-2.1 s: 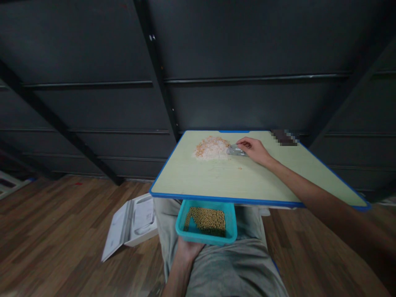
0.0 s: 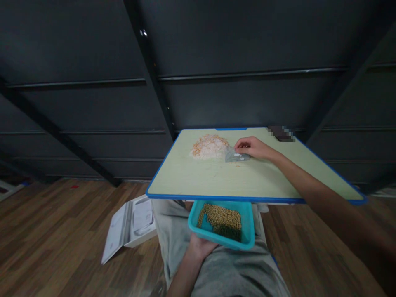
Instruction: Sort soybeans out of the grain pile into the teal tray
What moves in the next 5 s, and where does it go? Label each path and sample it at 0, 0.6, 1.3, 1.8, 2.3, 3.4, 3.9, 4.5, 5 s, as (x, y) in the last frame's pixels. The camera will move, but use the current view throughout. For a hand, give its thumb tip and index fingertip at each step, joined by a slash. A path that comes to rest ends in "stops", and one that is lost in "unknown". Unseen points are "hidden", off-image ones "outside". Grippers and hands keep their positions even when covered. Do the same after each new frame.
teal plastic tray: (222, 223) (232, 218) (220, 218) (216, 220) (214, 218) (207, 215) (205, 221) (200, 220) (194, 218)
clear plastic protractor: (236, 155) (234, 181) (224, 178) (225, 158) (216, 148) (207, 142) (204, 127) (196, 136) (186, 149)
left hand: (209, 213)/(217, 208) (220, 205)/(228, 198) (206, 208)/(215, 202) (201, 213)/(208, 209) (199, 213)/(204, 209) (194, 214)/(198, 210) (190, 218)/(195, 211) (185, 219)/(189, 213) (178, 217)/(183, 212)
right hand: (235, 152)/(235, 152) (235, 178)/(234, 175) (222, 176)/(222, 173) (223, 153)/(221, 154) (216, 144)/(215, 145) (211, 139)/(208, 138) (207, 125)/(204, 126) (198, 134)/(196, 136) (188, 145)/(184, 148)

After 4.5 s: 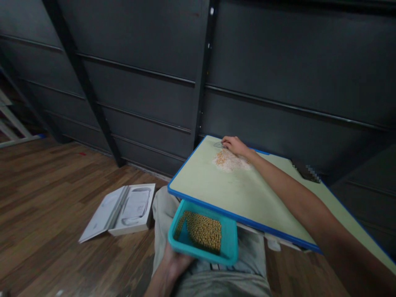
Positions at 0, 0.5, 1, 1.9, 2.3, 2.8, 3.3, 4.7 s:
teal plastic tray: (204, 233) (200, 229) (201, 228) (193, 227) (196, 227) (183, 224) hidden (196, 226)
clear plastic protractor: (220, 145) (210, 154) (211, 155) (205, 145) (205, 152) (177, 177) (198, 196) (221, 148)
left hand: (188, 226)/(194, 220) (183, 221)/(191, 217) (181, 221)/(191, 215) (174, 221)/(183, 216) (179, 219)/(189, 215) (167, 219)/(178, 210) unknown
right hand: (224, 144)/(221, 145) (214, 152)/(209, 154) (215, 151)/(210, 152) (207, 144)/(202, 145) (208, 149)/(202, 150) (186, 175)/(177, 175) (206, 201)/(196, 199) (223, 144)/(219, 146)

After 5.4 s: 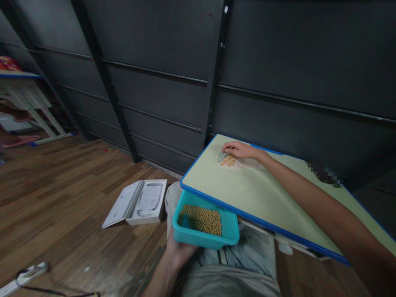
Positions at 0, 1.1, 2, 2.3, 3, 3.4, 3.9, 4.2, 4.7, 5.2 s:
teal plastic tray: (206, 221) (208, 222) (208, 222) (209, 223) (209, 222) (209, 222) (208, 221) (201, 217) (199, 216) (209, 221)
clear plastic protractor: (224, 155) (228, 160) (224, 164) (221, 167) (217, 173) (215, 177) (211, 180) (203, 175) (196, 187) (214, 174)
right hand: (225, 151)/(222, 155) (233, 157)/(227, 157) (230, 162)/(224, 160) (227, 166)/(221, 165) (224, 171)/(217, 170) (222, 174)/(215, 172) (219, 177)/(213, 175) (209, 173)/(202, 171) (202, 185)/(194, 184) (223, 173)/(214, 170)

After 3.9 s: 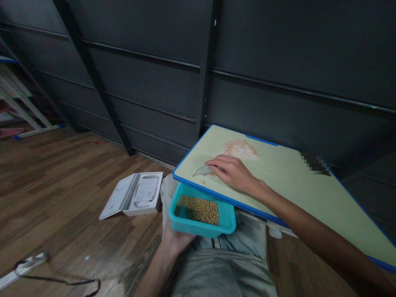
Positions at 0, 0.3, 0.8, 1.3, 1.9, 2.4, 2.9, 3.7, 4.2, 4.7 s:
teal plastic tray: (202, 211) (195, 207) (193, 206) (202, 211) stops
clear plastic protractor: (204, 171) (195, 166) (188, 178) (206, 165) (217, 165) (214, 168) (212, 169) (208, 172) stops
right hand: (211, 168)/(205, 167) (201, 164)/(194, 162) (194, 176)/(186, 176) (215, 164)/(207, 161) (222, 161)/(216, 158) (219, 163)/(213, 160) (216, 165)/(210, 162) (212, 167)/(206, 163) stops

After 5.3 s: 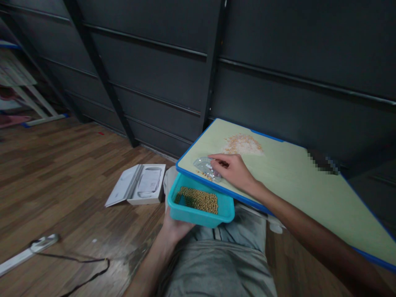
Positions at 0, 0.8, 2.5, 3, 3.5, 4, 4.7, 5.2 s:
clear plastic protractor: (206, 167) (204, 169) (201, 173) (217, 160) (226, 153) (233, 150) stops
right hand: (212, 163)/(205, 159) (210, 164)/(203, 159) (209, 173)/(199, 166) (221, 157)/(214, 153) (230, 151)/(224, 147) (236, 147)/(230, 145) (240, 144)/(233, 141) (239, 144)/(232, 140)

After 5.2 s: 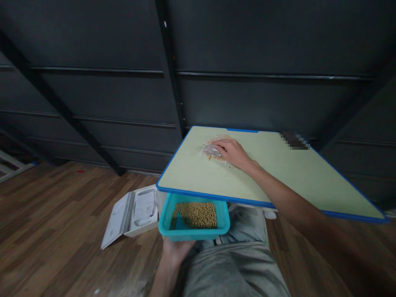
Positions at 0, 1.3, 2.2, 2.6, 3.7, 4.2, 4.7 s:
teal plastic tray: (194, 217) (194, 216) (194, 216) (194, 215) (199, 217) (204, 220) (205, 220)
clear plastic protractor: (212, 151) (208, 154) (204, 160) (202, 162) (195, 184) (206, 157) (223, 152)
left hand: (175, 215)/(186, 203) (173, 213)/(186, 203) (174, 213)/(187, 202) (174, 214)/(187, 202) (184, 212)/(195, 201) (188, 220)/(194, 212) (189, 219)/(194, 209)
right hand: (216, 147)/(209, 145) (212, 150)/(206, 148) (207, 155)/(199, 153) (205, 157)/(197, 156) (197, 179)/(191, 178) (208, 152)/(203, 152) (226, 147)/(221, 147)

